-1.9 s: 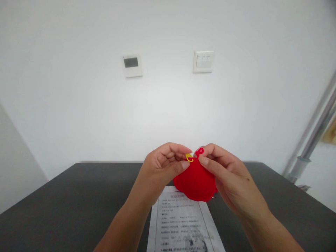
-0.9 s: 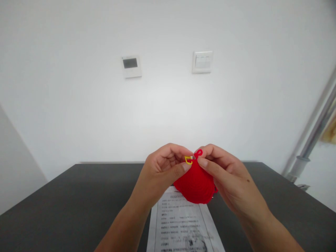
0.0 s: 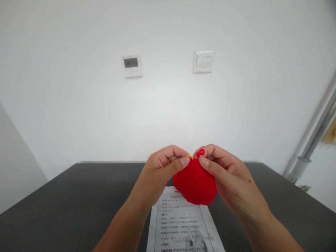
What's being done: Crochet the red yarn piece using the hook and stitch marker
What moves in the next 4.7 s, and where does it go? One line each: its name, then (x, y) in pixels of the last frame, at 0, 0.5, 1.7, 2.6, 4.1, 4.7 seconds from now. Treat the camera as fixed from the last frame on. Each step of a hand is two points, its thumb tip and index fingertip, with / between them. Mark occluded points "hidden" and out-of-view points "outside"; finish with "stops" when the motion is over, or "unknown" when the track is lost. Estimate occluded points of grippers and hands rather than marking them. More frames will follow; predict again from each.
left hand: (192, 155)/(189, 162) (194, 156)/(190, 162) (195, 157)/(192, 158) (194, 159)/(189, 154) stops

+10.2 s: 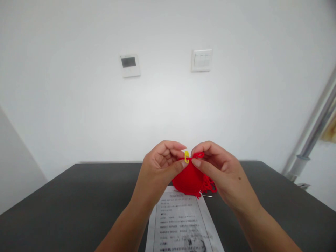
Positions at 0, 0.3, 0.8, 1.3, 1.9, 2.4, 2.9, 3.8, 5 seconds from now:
red crocheted piece: (189, 176) (188, 176) (182, 168) (182, 169) (183, 169) (183, 166) (180, 168) (177, 168) (166, 157)
yellow stitch marker: (186, 157) (186, 156) (185, 153) (191, 154) (190, 156) (187, 164) (186, 163) (182, 164) (165, 230)
left hand: (188, 160)/(185, 150) (188, 159)/(185, 150) (177, 157)/(182, 147) (181, 157)/(186, 149) (180, 157)/(183, 145) (182, 151)/(176, 142) (183, 152)/(176, 142) (180, 153)/(174, 143) (169, 143)/(159, 135)
right hand: (189, 159)/(193, 159) (191, 157)/(194, 157) (188, 160)/(191, 163) (196, 156)/(193, 164) (196, 159)/(196, 171) (194, 164)/(195, 179) (192, 162)/(193, 175) (191, 164)/(189, 176) (171, 225)/(171, 223)

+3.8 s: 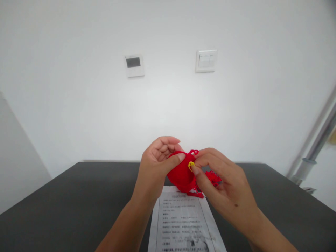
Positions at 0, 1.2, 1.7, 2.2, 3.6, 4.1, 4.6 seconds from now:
red crocheted piece: (181, 169) (171, 158) (166, 153) (165, 151) (178, 160) (179, 162) (179, 163)
yellow stitch marker: (191, 166) (169, 230) stops
red-handled crochet hook: (197, 195) (197, 195) (197, 195) hidden (217, 143) (225, 149) (230, 149)
left hand: (185, 154)/(178, 144) (173, 144)/(164, 135) (166, 142)/(157, 133) (164, 139)/(155, 132) (180, 147)/(171, 140) (181, 148)/(172, 141) (181, 149)/(173, 142)
right hand: (196, 165)/(194, 177) (173, 225)/(173, 223) (199, 189)/(196, 181) unknown

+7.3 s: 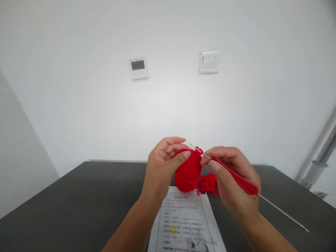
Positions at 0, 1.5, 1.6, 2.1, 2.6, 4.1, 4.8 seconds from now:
red crocheted piece: (188, 166) (188, 165) (188, 166) (189, 166) (190, 168) (197, 173) (207, 168)
red-handled crochet hook: (235, 176) (247, 184) (246, 186) (247, 185) (237, 188) (233, 175) (236, 166)
left hand: (192, 151)/(185, 142) (190, 149)/(184, 142) (190, 149)/(184, 142) (190, 149)/(185, 142) (194, 153)/(186, 141) (196, 157)/(192, 145) (211, 172)/(206, 154)
right hand: (209, 161)/(210, 160) (213, 165)/(212, 169) (213, 165)/(211, 169) (213, 165)/(212, 169) (208, 168)/(205, 169) (208, 157)/(201, 156) (211, 148)/(208, 150)

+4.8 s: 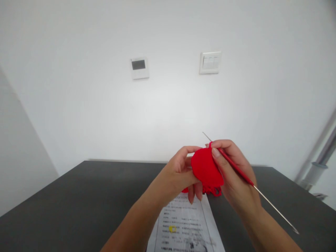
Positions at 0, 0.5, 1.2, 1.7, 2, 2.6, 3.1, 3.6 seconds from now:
red crocheted piece: (207, 168) (211, 180) (193, 174) (190, 174) (189, 174) (186, 173) (183, 172) (183, 171)
red-handled crochet hook: (235, 167) (235, 168) (233, 183) (223, 188) (227, 188) (238, 184) (241, 179) (246, 179)
left hand: (211, 173)/(205, 154) (184, 144)/(181, 152) (179, 139)/(182, 148) (197, 161)/(194, 161) (196, 159)/(192, 160) (193, 160)/(191, 159) (189, 160)/(189, 158) (189, 158)/(190, 158)
right hand: (211, 148)/(208, 150) (208, 153)/(206, 158) (202, 164)/(200, 166) (201, 168)/(201, 165) (201, 167)/(199, 166) (207, 170)/(211, 167) (213, 167)/(214, 166) (215, 169)/(215, 168)

